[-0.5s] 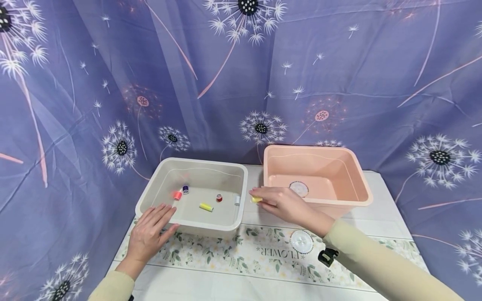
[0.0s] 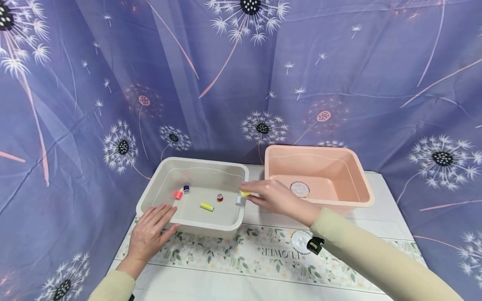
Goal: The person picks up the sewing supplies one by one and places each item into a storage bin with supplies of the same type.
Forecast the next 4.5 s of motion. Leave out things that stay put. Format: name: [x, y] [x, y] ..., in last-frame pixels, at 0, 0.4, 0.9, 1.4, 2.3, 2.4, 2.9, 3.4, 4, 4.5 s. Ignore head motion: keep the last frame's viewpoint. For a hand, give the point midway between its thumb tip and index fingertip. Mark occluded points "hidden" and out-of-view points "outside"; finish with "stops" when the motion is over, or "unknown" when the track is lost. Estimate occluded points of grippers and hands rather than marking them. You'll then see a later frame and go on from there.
short yellow thread spool: [245, 194] [235, 190] [225, 184] [215, 183] [210, 180] [211, 180] [211, 184] [212, 218] stops
right hand: [245, 194] [235, 191] [226, 185] [216, 184] [211, 182] [212, 182] [213, 187] [214, 186] [221, 182] [237, 184]

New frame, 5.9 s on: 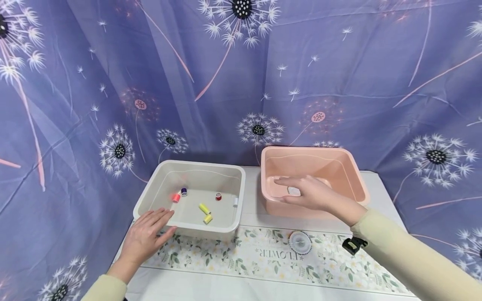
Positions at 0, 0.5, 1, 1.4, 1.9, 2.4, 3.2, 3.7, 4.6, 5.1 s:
left hand: [176, 221] [178, 220] [178, 218] [184, 213] [198, 209] [222, 209] [264, 224] [279, 233] [288, 237] [289, 237]
right hand: [280, 191] [298, 193] [315, 196] [329, 196] [343, 198] [349, 201] stops

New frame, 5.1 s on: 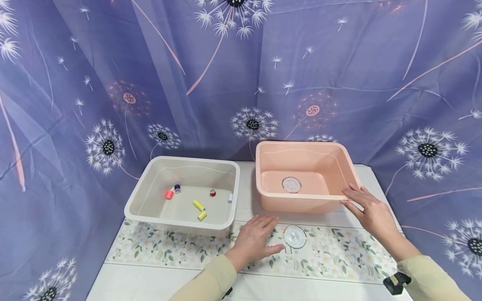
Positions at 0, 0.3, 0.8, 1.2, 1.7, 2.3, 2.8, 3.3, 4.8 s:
left hand: [284, 232] [285, 233] [290, 235] stops

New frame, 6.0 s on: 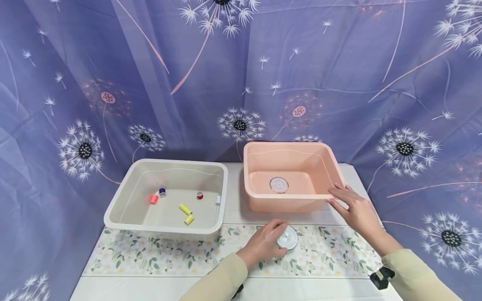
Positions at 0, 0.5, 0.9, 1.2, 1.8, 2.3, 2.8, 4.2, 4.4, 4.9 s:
round white pin wheel: [286, 237] [286, 236] [284, 229] [284, 224] [286, 207] [285, 197] [285, 188] [285, 169] stops
left hand: [290, 235] [289, 233] [286, 227] [287, 222] [288, 205] [287, 195] [288, 186] [288, 166] stops

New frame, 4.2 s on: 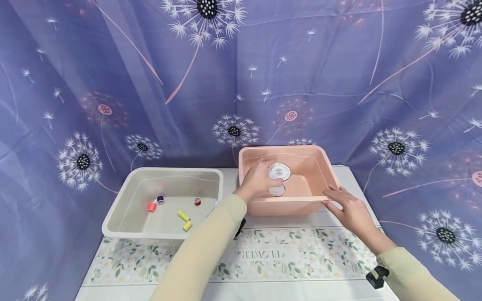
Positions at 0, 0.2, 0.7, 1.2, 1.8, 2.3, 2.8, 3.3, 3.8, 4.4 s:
round white pin wheel: [279, 172] [279, 172] [280, 173] [275, 190] stops
left hand: [282, 169] [282, 169] [283, 170] [280, 174] [281, 172] [277, 169] [270, 169] [264, 172] [254, 182] unknown

